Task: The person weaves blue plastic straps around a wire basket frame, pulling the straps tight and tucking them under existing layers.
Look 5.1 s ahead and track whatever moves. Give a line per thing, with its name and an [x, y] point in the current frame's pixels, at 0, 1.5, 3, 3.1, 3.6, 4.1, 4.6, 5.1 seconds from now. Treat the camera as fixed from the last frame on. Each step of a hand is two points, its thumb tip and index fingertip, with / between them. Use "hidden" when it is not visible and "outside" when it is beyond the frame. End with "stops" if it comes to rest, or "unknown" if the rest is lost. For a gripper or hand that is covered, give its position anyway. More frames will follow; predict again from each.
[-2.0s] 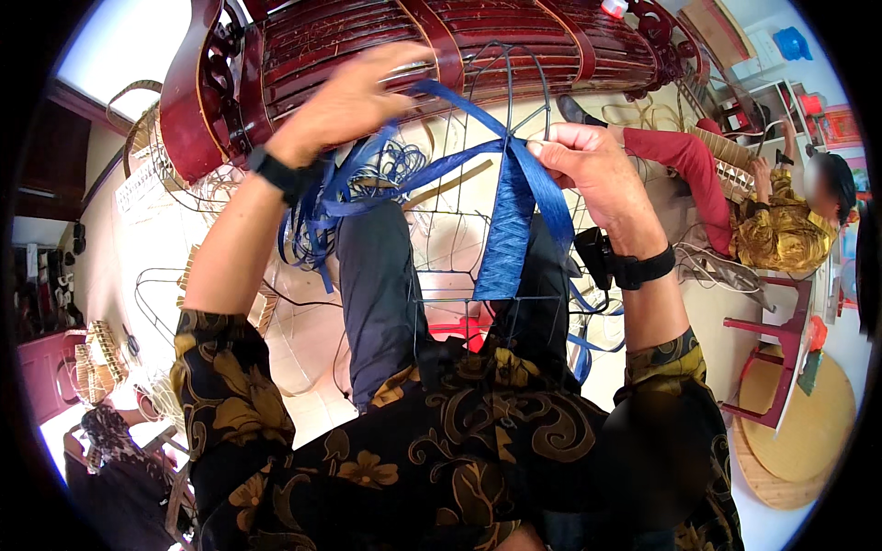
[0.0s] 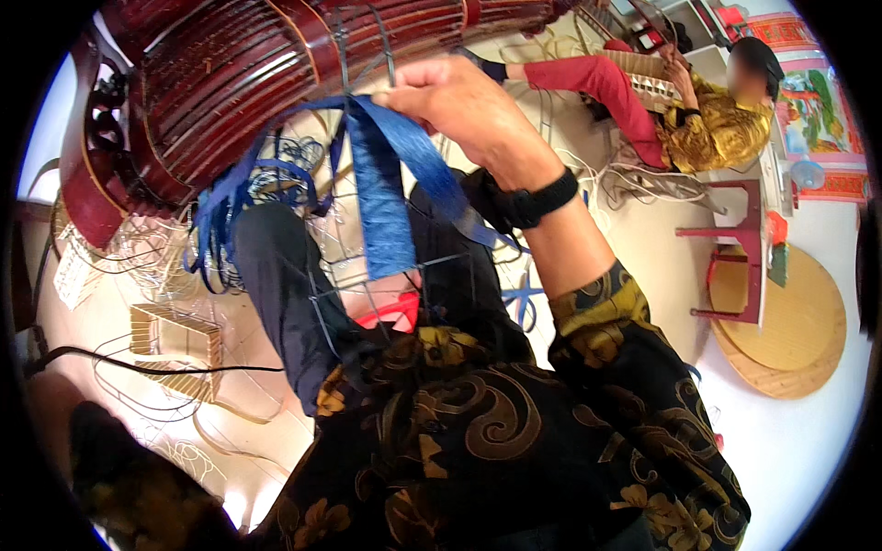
wire basket frame with blue wrapped handle: [386, 227] [381, 217] [373, 221] [374, 213] [387, 208] stops
long blue plastic strap: [400, 138] [338, 119] [268, 94] [316, 90] [291, 95] [325, 104] [355, 79] [265, 75]
left hand: [172, 75]/outside [322, 135]/[335, 61] [171, 121]/[167, 89] [232, 125]/[248, 70] [207, 90]/[223, 72] [269, 121]/[281, 52] [293, 51]/[307, 39] [172, 87]/[165, 58]
right hand: [382, 98]/[398, 121] [384, 109]/[391, 126] [358, 109]/[372, 117] [359, 111]/[371, 117] [374, 108]/[381, 121] [385, 105]/[398, 124] [392, 105]/[396, 123] [387, 103]/[384, 118]

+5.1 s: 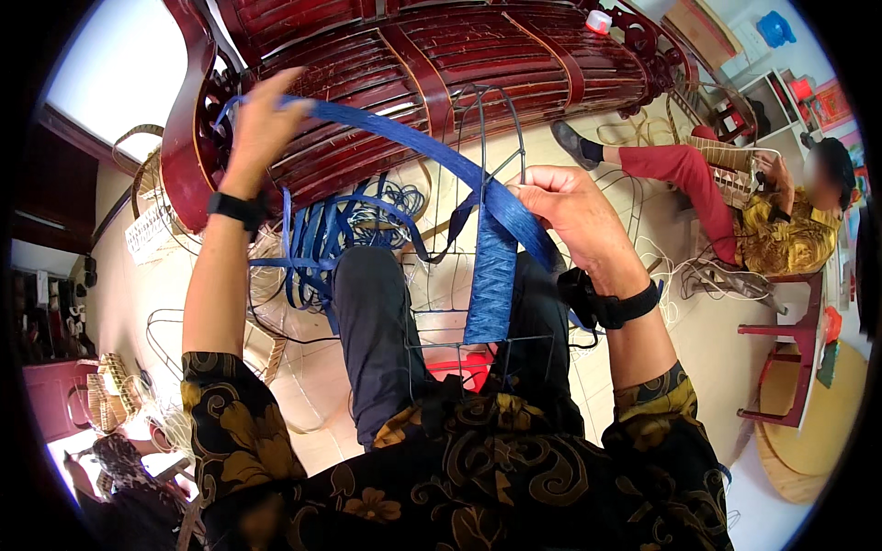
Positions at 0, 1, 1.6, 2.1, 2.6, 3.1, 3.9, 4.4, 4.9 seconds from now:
long blue plastic strap: [400, 132] [486, 182] [404, 138] [483, 183] [450, 135] [445, 139] [399, 132] [468, 161] [457, 199]
left hand: [302, 112]/[295, 80] [460, 184]/[480, 152] [242, 121]/[230, 103] [483, 194]/[485, 180] [355, 85]/[336, 84] [368, 143]/[385, 86] [226, 101]/[217, 92] [417, 146]/[411, 147] [330, 138]/[339, 163]
right hand: [510, 190]/[504, 202] [525, 193]/[518, 209] [521, 192]/[516, 207] [528, 192]/[518, 206] [527, 191]/[525, 210] [523, 190]/[510, 199] [521, 189]/[515, 204] [526, 193]/[519, 205] [517, 192]/[526, 212]

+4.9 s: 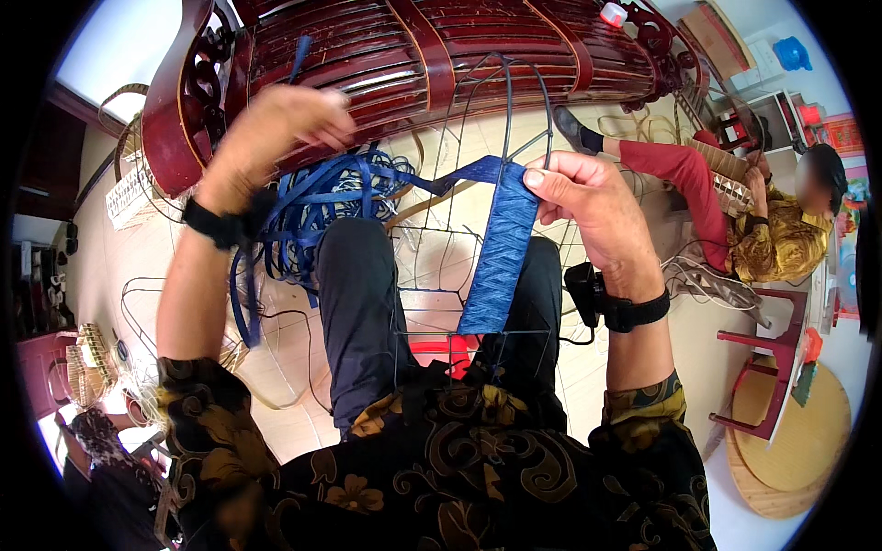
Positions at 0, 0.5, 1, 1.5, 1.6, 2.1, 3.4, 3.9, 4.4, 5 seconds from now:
wire basket frame with blue wrapped handle: [493, 273] [494, 263] [493, 258] [479, 260] [478, 261] [477, 260] [487, 267] [526, 310] [492, 255] [496, 260]
long blue plastic strap: [462, 174] [478, 159] [456, 158] [436, 160] [435, 161] [428, 160] [406, 166] [464, 201] [515, 144] [491, 139]
left hand: [325, 96]/[332, 125] [451, 136]/[488, 150] [435, 134]/[447, 146] [410, 137]/[428, 143] [408, 138]/[426, 145] [398, 137]/[419, 150] [450, 161]/[444, 150] [529, 213]/[530, 157] [497, 137]/[519, 148] [497, 141]/[513, 140]
right hand: [529, 173]/[536, 195] [518, 172]/[521, 190] [513, 177]/[511, 192] [477, 217]/[486, 225] [476, 221]/[496, 236] [482, 215]/[507, 231] [501, 191]/[525, 164] [511, 183]/[520, 149] [546, 167]/[539, 146] [531, 152]/[538, 132]

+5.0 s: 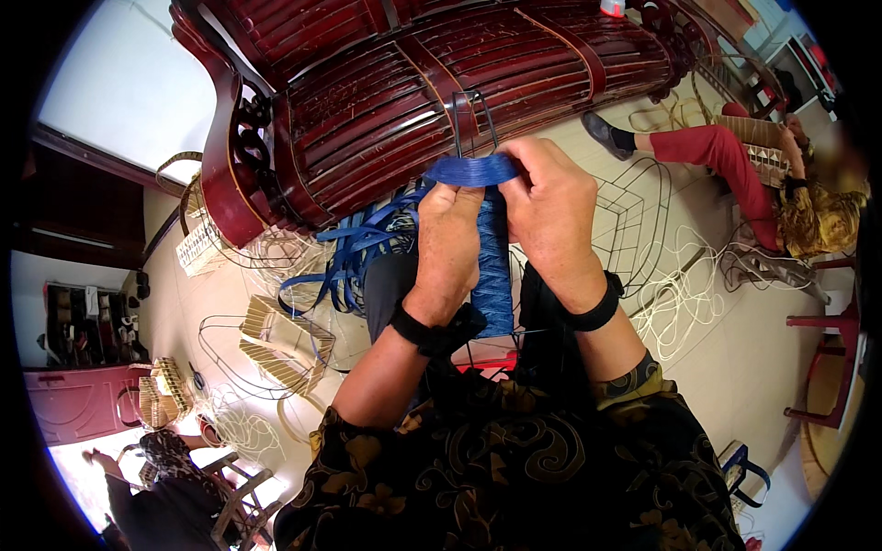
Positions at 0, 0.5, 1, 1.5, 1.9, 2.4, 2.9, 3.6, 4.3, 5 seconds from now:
wire basket frame with blue wrapped handle: [493, 273] [495, 287] [496, 312] [505, 336] [511, 315] [510, 311] [509, 291] [516, 289] [514, 326] [509, 382]
long blue plastic strap: [471, 171] [459, 170] [454, 164] [473, 235] [466, 263] [468, 240] [460, 231] [467, 212] [494, 206] [486, 245]
left hand: [478, 171]/[495, 166] [477, 177]/[499, 181] [483, 181]/[494, 166] [495, 216]/[508, 200] [509, 218]/[514, 194] [508, 209]/[511, 197] [501, 207]/[486, 168] [506, 202]/[490, 165] [508, 234]/[509, 198] [493, 296]/[509, 261]
right hand: [507, 174]/[507, 156] [504, 175]/[503, 164] [489, 179]/[486, 153] [540, 214]/[541, 204] [530, 243]/[530, 232] [525, 227]/[524, 202] [529, 206]/[494, 168] [527, 193]/[508, 191] [568, 192]/[522, 182] [556, 274]/[535, 220]

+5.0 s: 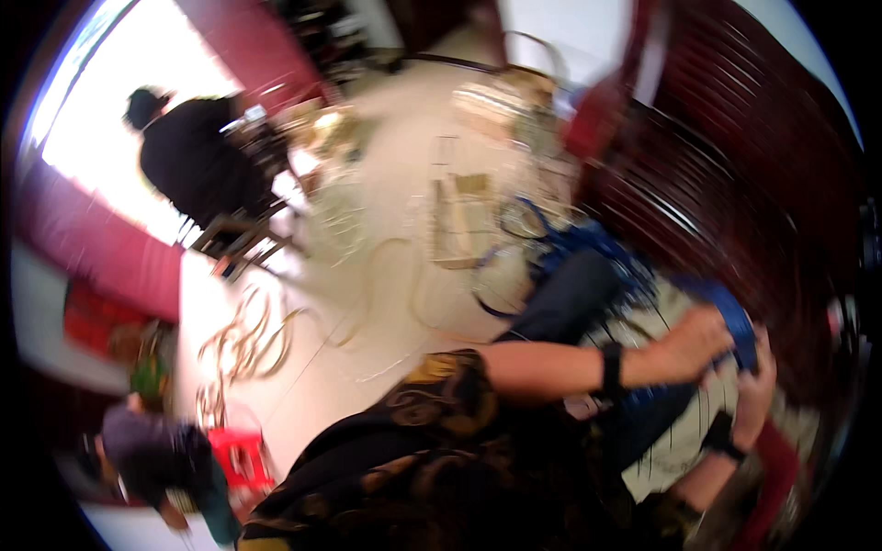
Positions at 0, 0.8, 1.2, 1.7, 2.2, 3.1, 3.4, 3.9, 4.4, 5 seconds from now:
wire basket frame with blue wrapped handle: [668, 397] [655, 368] [653, 382] [683, 344] [684, 350] [685, 344] [684, 346] [684, 338] [681, 346] [681, 349]
long blue plastic strap: [735, 320] [724, 282] [725, 294] [717, 290] [721, 295] [729, 289] [726, 290] [690, 319] [728, 294] [692, 322]
left hand: [734, 337]/[746, 334] [718, 316]/[727, 311] [718, 318]/[731, 276] [730, 299]/[733, 258] [734, 304]/[738, 270] [733, 292]/[734, 259] [731, 298]/[736, 266] [733, 291]/[728, 254] [733, 294]/[734, 258] [730, 300]/[725, 253]
right hand: [733, 373]/[743, 343] [754, 307]/[755, 293] [747, 340]/[772, 318] [759, 360]/[775, 338] [734, 346]/[771, 319] [782, 435]/[786, 427] [745, 321]/[743, 313] [732, 529]/[724, 534] [740, 328]/[744, 318] outside

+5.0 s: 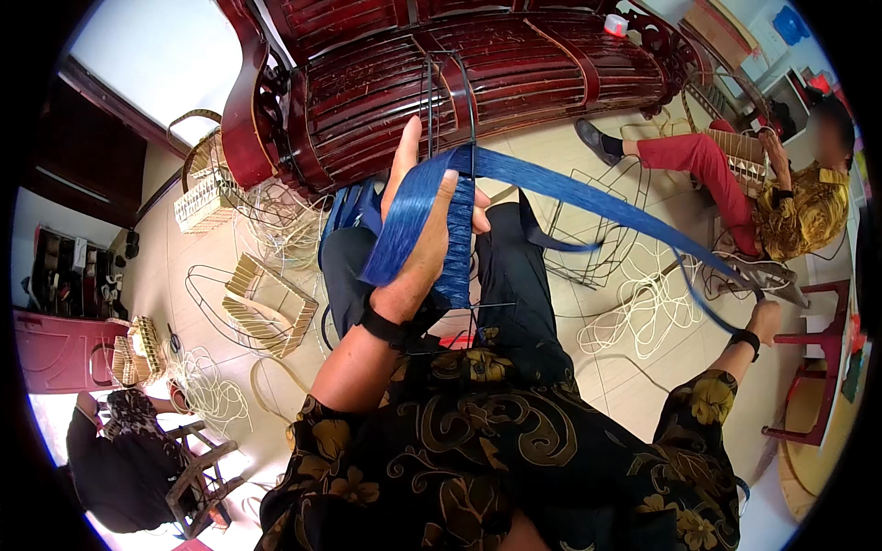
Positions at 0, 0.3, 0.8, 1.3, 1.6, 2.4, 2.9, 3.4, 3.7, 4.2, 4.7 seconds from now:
long blue plastic strap: [496, 165] [460, 160] [453, 158] [490, 173] [484, 168] [498, 153] [472, 163] [452, 154] [504, 157] [475, 159] [449, 146]
left hand: [448, 166]/[412, 128] [453, 163]/[416, 123] [449, 167]/[413, 129] [436, 161]/[406, 127] [451, 161]/[424, 126] [452, 162]/[430, 128] [460, 164]/[429, 124] [449, 166]/[422, 127] [452, 161]/[425, 127] [458, 163]/[432, 121] [450, 163]/[422, 123]
right hand: [760, 278]/[765, 283] [614, 177]/[608, 154] [488, 171]/[493, 168] [741, 296]/[746, 303] [732, 254]/[732, 244] [653, 193]/[652, 190] [712, 233]/[715, 224] [505, 176]/[507, 178] [716, 244]/[719, 242] [686, 236]/[687, 221] [497, 173]/[501, 167]

